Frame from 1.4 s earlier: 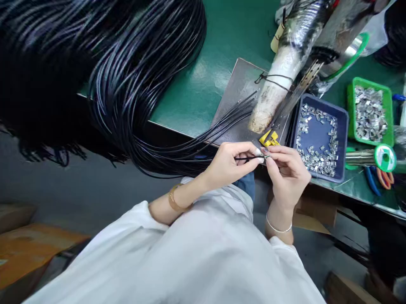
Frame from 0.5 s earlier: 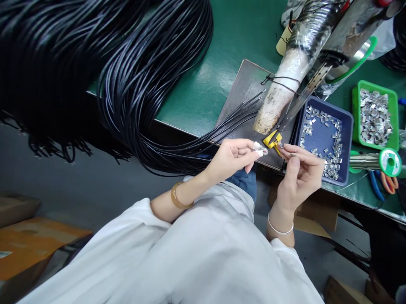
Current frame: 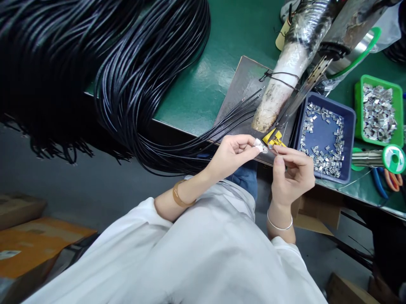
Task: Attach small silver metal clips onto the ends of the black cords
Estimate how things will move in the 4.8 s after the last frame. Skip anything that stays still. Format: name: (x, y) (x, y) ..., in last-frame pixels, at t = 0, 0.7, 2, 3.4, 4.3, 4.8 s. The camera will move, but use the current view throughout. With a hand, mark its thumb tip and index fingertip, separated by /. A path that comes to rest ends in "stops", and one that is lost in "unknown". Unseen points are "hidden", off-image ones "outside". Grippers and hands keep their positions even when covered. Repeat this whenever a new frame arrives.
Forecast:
black cord: (243, 149) (245, 147) (245, 147) (244, 151) (243, 155) (243, 158)
left hand: (268, 149)/(262, 153) (268, 148)/(265, 149) (266, 146)/(267, 149) (261, 149)/(264, 148) (264, 153)/(264, 151) (265, 159)/(267, 157)
right hand: (276, 157)/(280, 157) (268, 156)/(270, 159) (270, 151)/(271, 150) (267, 151)/(269, 152) (280, 155)/(283, 154) (277, 155)/(276, 156)

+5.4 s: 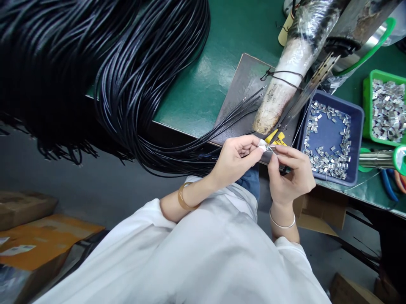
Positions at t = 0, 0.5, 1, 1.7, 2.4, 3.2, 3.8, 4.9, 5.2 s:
black cord: hidden hidden hidden (232, 206) (244, 160) (246, 159) (243, 151) (245, 146) (246, 148)
small silver metal clip: hidden hidden hidden hidden (271, 159) (271, 156) (267, 152) (268, 145) (268, 148)
thin silver solder wire: (297, 135) (296, 136) (338, 129) hidden hidden hidden hidden hidden hidden
right hand: (271, 156)/(275, 158) (270, 158)/(275, 162) (351, 165)/(354, 170) (316, 152)/(319, 152) (277, 158)/(275, 157) (294, 158)/(290, 156) (274, 161)/(277, 163) (270, 159)/(273, 161) (269, 156)/(273, 157)

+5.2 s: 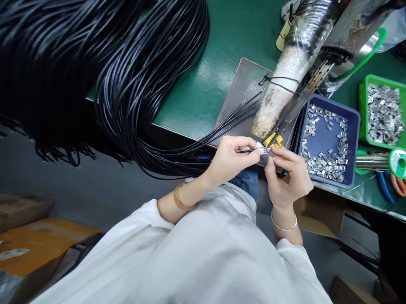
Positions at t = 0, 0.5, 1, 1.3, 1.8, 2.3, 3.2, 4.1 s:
right hand: (268, 159)/(271, 160) (268, 157)/(270, 158) (268, 158)/(271, 158) (267, 160)/(271, 162) (269, 158)/(271, 160) (272, 157)/(274, 156) (268, 155)/(270, 156) (278, 164)/(278, 162)

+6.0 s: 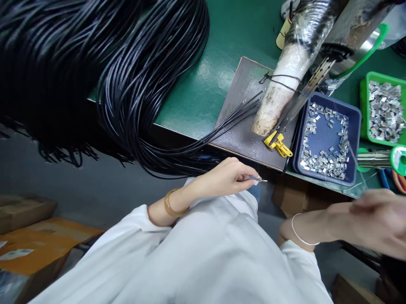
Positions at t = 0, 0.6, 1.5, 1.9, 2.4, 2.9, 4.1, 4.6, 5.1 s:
black cord: hidden (231, 145) (244, 161) (248, 165) (242, 160) (244, 155) (246, 147) stops
small silver metal clip: hidden hidden (269, 159) (270, 163) (265, 159) (268, 154) (268, 146) stops
left hand: (257, 182)/(261, 182) (237, 144)/(240, 145) (267, 163)/(262, 160) (268, 168)/(267, 166) (266, 161)/(261, 160) (266, 155)/(265, 157) (268, 148)/(264, 152) stops

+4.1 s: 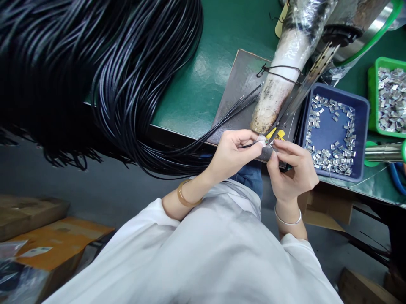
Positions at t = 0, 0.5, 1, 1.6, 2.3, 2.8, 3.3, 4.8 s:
black cord: (246, 145) (245, 145) (246, 147) (244, 158) (243, 150) (244, 149) (243, 158) (244, 162)
small silver metal clip: (268, 144) (267, 144) (268, 145) (269, 159) (268, 145) (270, 147) (272, 158) (269, 159)
left hand: (268, 145)/(264, 149) (266, 145)/(263, 149) (265, 147)/(264, 150) (267, 159)/(265, 164) (264, 149)/(266, 149) (262, 150)/(267, 148) (260, 160)/(258, 163) (270, 164)/(264, 162)
right hand: (271, 153)/(274, 156) (270, 155)/(273, 157) (268, 156)/(272, 159) (274, 156)/(278, 158) (268, 153)/(271, 154) (267, 154)/(271, 156) (303, 163)/(309, 162) (272, 160)/(274, 161)

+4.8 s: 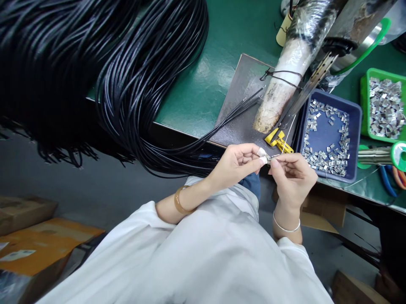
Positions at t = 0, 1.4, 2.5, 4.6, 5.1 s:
black cord: (246, 160) (245, 148) (245, 151) (240, 162) (240, 162)
small silver metal clip: (270, 159) (268, 147) (266, 149) (263, 162) (263, 162)
left hand: (272, 163)/(265, 162) (268, 146)/(266, 150) (268, 146)/(263, 151) unknown

